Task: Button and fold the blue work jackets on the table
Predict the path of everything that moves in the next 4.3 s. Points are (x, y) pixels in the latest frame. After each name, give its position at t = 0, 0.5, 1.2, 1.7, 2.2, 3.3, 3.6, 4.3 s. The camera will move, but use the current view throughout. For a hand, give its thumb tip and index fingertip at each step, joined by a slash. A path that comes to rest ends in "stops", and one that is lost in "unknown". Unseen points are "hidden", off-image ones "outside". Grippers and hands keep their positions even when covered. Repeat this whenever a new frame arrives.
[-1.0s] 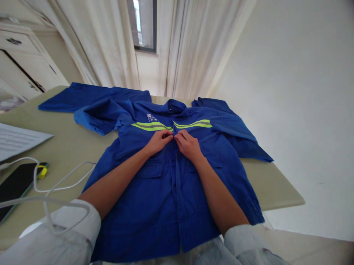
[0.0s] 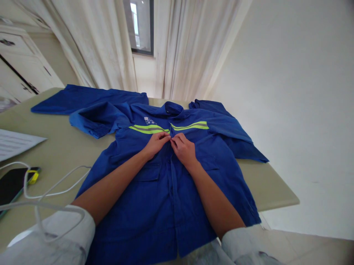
left hand: (172, 136)/(171, 139) (172, 137)/(170, 139) (168, 137)/(171, 136) (157, 137)/(152, 126) (109, 116)/(90, 112) (66, 74)/(68, 85) (114, 58)/(116, 58) (119, 126)/(124, 118)
right hand: (172, 140)/(170, 142) (171, 140)/(173, 139) (172, 140)/(174, 134) (175, 143)/(180, 134) (179, 137)/(185, 127) (147, 126)/(151, 115) unknown

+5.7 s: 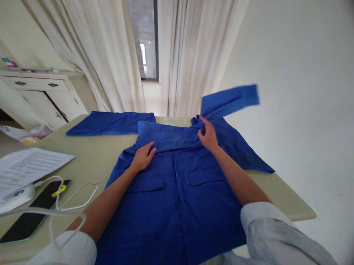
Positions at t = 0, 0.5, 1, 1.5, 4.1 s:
blue work jacket with reflective stripes: (175, 182) (176, 182) (177, 180) (168, 170) (162, 187)
left hand: (154, 147)/(154, 141) (147, 133)/(143, 130) (146, 130)/(142, 126) (138, 174)/(133, 156) unknown
right hand: (203, 132)/(202, 123) (190, 142)/(193, 137) (201, 130)/(205, 130) (209, 156)/(214, 146) (194, 152)/(215, 142)

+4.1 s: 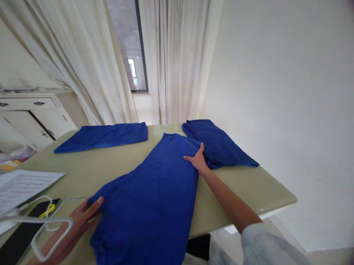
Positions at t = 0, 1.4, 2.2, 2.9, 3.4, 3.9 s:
blue work jacket with reflective stripes: (158, 195) (216, 140) (221, 147) stops
blue work jacket with reflective stripes: (105, 136) (105, 136) (102, 142) (153, 160) (146, 204) (154, 196)
right hand: (185, 155)/(204, 143) (213, 149)/(203, 137) (156, 154)/(149, 151) (189, 152)/(192, 140) (211, 161)/(204, 156) (164, 149)/(172, 142)

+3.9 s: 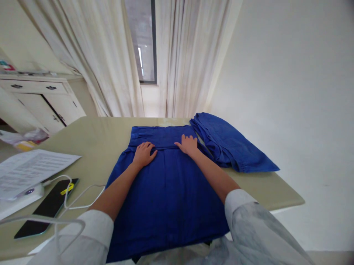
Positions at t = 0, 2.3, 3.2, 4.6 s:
blue work jacket with reflective stripes: (167, 184) (165, 170) (172, 176) (170, 174)
left hand: (157, 150)/(155, 147) (156, 148)/(152, 142) (155, 148)/(152, 142) (178, 243)/(183, 252)

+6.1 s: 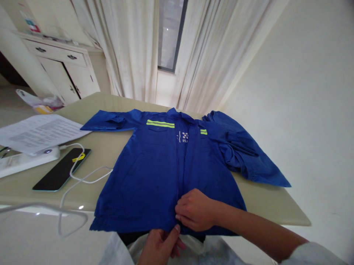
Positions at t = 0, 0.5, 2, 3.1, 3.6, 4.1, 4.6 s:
blue work jacket with reflective stripes: (176, 169) (179, 163) (177, 169) (173, 169) (173, 166) (180, 165) (175, 162)
left hand: (183, 223)/(183, 245) (196, 188)/(191, 192) (167, 203)/(174, 183) (156, 173)/(161, 169) (123, 126)/(114, 118) unknown

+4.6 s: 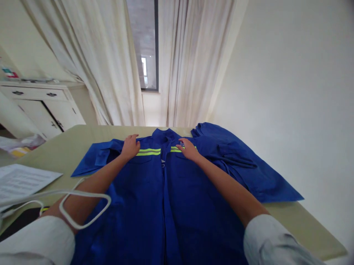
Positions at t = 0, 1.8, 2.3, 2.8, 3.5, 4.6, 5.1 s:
blue work jacket with reflective stripes: (166, 193) (164, 215) (163, 221) (160, 211) (163, 204) (167, 211) (165, 203)
left hand: (138, 142)/(139, 136) (103, 163)/(95, 159) (122, 137)/(124, 132) (125, 169)/(130, 157) (134, 170)/(133, 160) (145, 154)/(142, 153) (136, 145)/(132, 147)
right hand: (176, 147)/(176, 141) (154, 160)/(154, 152) (119, 143)/(127, 135) (199, 143)/(205, 140) (226, 161)/(234, 149) (184, 152)/(189, 145) (194, 149)/(203, 145)

